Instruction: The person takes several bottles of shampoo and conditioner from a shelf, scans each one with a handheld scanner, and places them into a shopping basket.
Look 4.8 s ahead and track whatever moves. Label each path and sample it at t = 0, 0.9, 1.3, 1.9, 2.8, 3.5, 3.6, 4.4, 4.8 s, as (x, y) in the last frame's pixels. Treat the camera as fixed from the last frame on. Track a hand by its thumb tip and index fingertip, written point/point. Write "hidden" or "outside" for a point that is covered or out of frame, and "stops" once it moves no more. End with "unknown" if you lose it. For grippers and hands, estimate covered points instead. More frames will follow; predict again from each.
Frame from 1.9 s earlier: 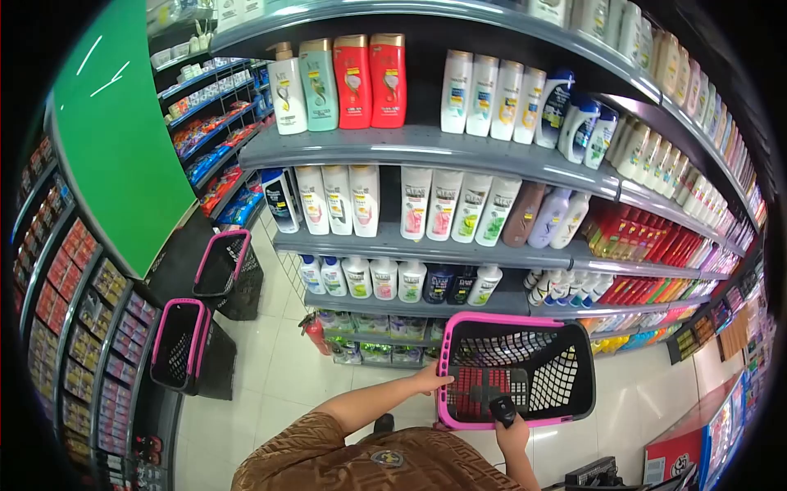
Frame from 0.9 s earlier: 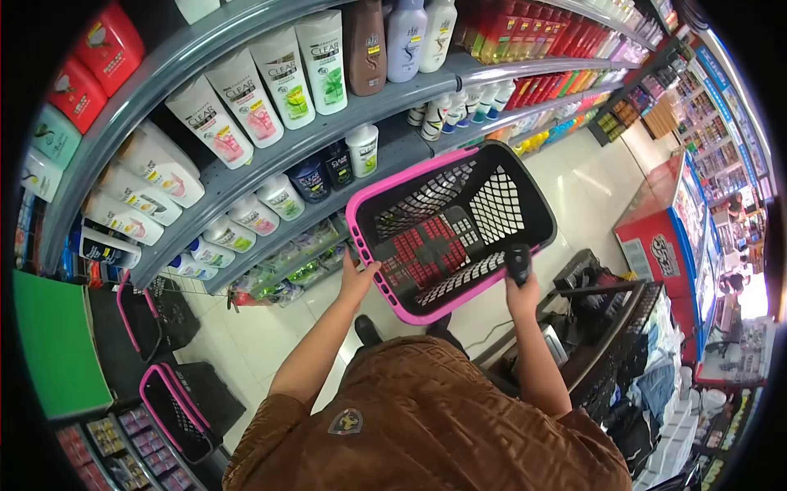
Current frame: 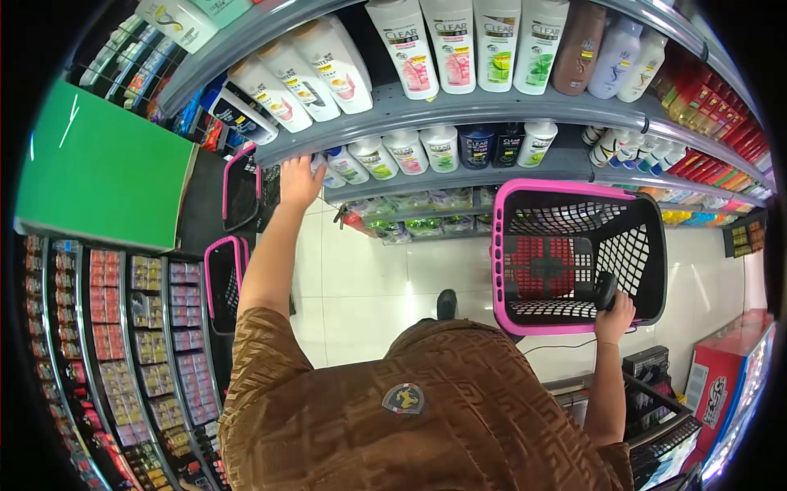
black handheld barcode scanner: (605, 290) (610, 293) (609, 292) (606, 291) (610, 286) (584, 277) stops
Head & Shoulders pump bottle, blue label: (328, 174) (325, 173) (327, 174) (320, 185) (466, 306) (567, 281) (566, 279) (607, 317) (549, 269)
left hand: (323, 166)/(310, 145) (314, 157)/(307, 146) (318, 159)/(311, 148) (304, 178)/(308, 167) (441, 233)/(445, 220) (571, 249)/(555, 217) (571, 281)/(555, 248) (589, 366)/(597, 308) (447, 312)/(443, 297)
right hand: (609, 307)/(614, 291) (608, 308)/(614, 292) (608, 306)/(613, 291) (606, 307)/(610, 293) (620, 304)/(620, 294) (582, 285)/(559, 280) (588, 277)/(560, 275) (641, 254)/(625, 263) (556, 267)/(565, 256)

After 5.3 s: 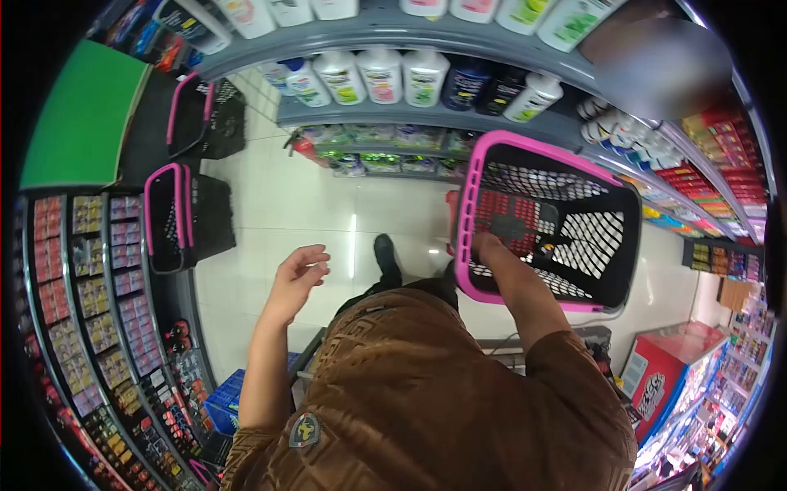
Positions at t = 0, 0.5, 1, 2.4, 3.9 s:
Head & Shoulders pump bottle, blue label: (513, 243) (494, 247) (476, 250) hidden hidden
Head & Shoulders pump bottle, green label: (306, 85) (306, 85) (296, 90) (588, 316) (571, 299)
left hand: (321, 267)/(322, 250) (294, 103)/(287, 101) (298, 83)/(284, 78) (628, 261)/(634, 265) (612, 232)/(623, 246)
right hand: (475, 255)/(470, 245) (487, 247)/(494, 239) (499, 286)/(502, 284) (583, 372)/(561, 329) (557, 360)/(545, 315)

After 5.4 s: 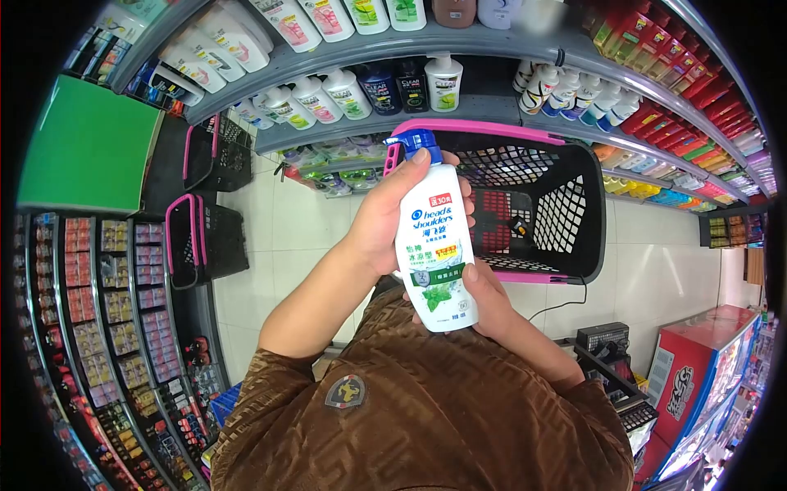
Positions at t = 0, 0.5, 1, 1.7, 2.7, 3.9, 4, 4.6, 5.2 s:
Head & Shoulders pump bottle, green label: (435, 238) (453, 238) (416, 203) (415, 189) (431, 217) hidden hidden (422, 220) (422, 220)
left hand: (414, 149)/(456, 162) (434, 156)/(463, 152) (359, 178)/(447, 172) (360, 158)/(446, 153) (306, 210)/(309, 197) (260, 108)/(256, 104) (269, 99)/(263, 94) (259, 102)/(255, 97) (241, 116)/(235, 111)
right hand: (474, 263)/(417, 261) (496, 257)/(441, 250) (463, 274)/(449, 251) (470, 246)/(462, 232) (435, 214)/(437, 206) (412, 221)/(417, 217) (411, 226)/(417, 221) (411, 229)/(414, 229) (410, 232)/(415, 232)

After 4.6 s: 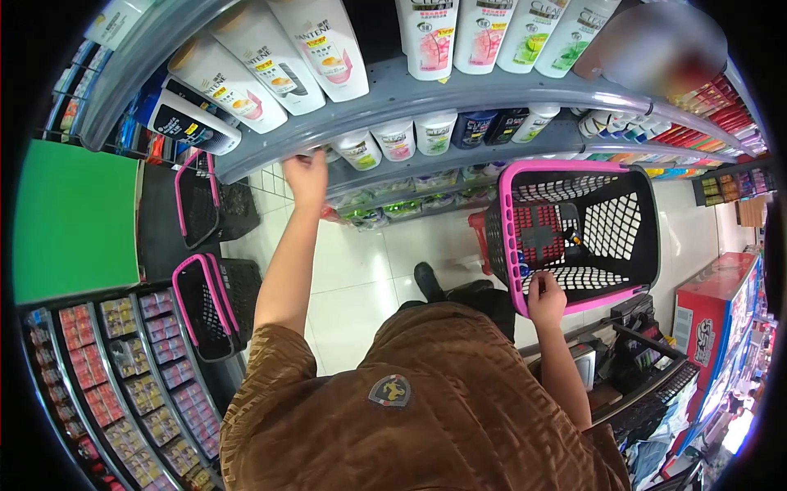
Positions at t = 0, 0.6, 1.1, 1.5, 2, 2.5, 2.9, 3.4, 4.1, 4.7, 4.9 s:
Head & Shoulders pump bottle, blue label: (307, 156) (295, 162) (349, 245) (483, 274) (568, 264) (580, 222) (511, 238) (517, 251) (515, 243) (508, 244) (507, 243)
Head & Shoulders pump bottle, green label: hidden (322, 150) (322, 150) (322, 150) (322, 150) (322, 150) (322, 150) (322, 150) (337, 192) (356, 239) (388, 261)
left hand: (324, 143)/(313, 135) (291, 162)/(276, 155) (337, 228)/(320, 222) (484, 219)/(482, 217) (571, 298)/(563, 258) (541, 254)/(530, 224) (435, 289)/(432, 277) (340, 217)/(333, 208) (317, 138)/(299, 127) (349, 245)/(323, 233) (384, 269)/(358, 254)
right hand: (536, 278)/(537, 277) (532, 280)/(533, 278) (497, 287)/(504, 266) (477, 297)/(477, 270) (618, 240)/(590, 237) (599, 215)/(595, 208) (521, 240)/(516, 229) (509, 252)/(502, 241) (531, 252)/(531, 244) (513, 247)/(515, 241) (513, 248)/(513, 242)

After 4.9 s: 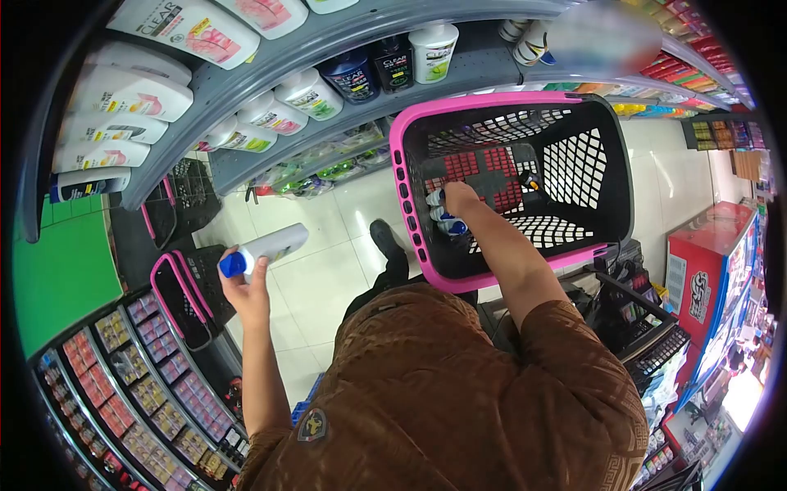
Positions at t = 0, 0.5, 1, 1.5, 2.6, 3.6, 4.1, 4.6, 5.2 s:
Head & Shoulders pump bottle, green label: (267, 249) (311, 252) (477, 217) (520, 223) (584, 244) (448, 172) (429, 183) (440, 182) (440, 182)
left hand: (263, 259)/(238, 248) (297, 239)/(276, 212) (469, 210)/(459, 189) (535, 280)/(505, 222) (577, 301)/(564, 236) (362, 289)/(353, 271) (345, 296)/(340, 282) (383, 277)/(376, 260) (380, 290)/(374, 275)
right hand: (444, 203)/(446, 195) (442, 179)/(444, 170) (481, 244)/(466, 223) (542, 221)/(526, 205) (595, 260)/(585, 220) (453, 173)/(451, 159) (433, 190)/(430, 175) (458, 175)/(458, 169) (447, 237)/(454, 224)

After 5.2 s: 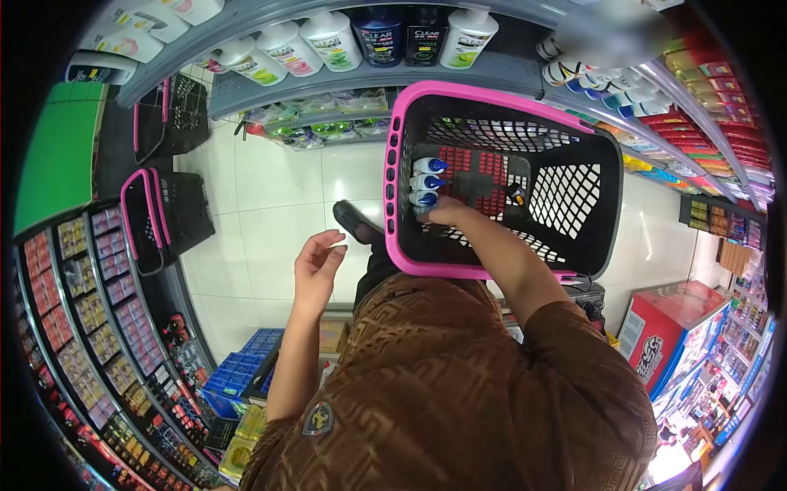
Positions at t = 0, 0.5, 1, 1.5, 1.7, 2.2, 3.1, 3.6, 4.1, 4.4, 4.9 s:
white Clear pump bottle, lime label: (253, 63) (253, 63) (253, 63) (253, 63) (253, 63) (253, 63) (243, 77) (337, 173) (486, 210) (457, 214) (453, 211)
left hand: (339, 249)/(337, 233) (327, 251)/(325, 236) (328, 250)/(325, 234) (351, 235)/(347, 216) (366, 229)/(360, 208) (280, 123)/(260, 111) (233, 77)/(221, 68) (322, 185)/(295, 151) (498, 224)/(492, 203) (463, 226)/(462, 207) (459, 220)/(456, 202)
right hand: (421, 221)/(431, 211) (417, 218)/(448, 197) (414, 215)/(426, 211) (485, 204)/(497, 203) (519, 209)/(527, 210) (447, 204)/(441, 198) (410, 235)/(411, 224) (526, 236)/(525, 231) (546, 244)/(549, 243) stops

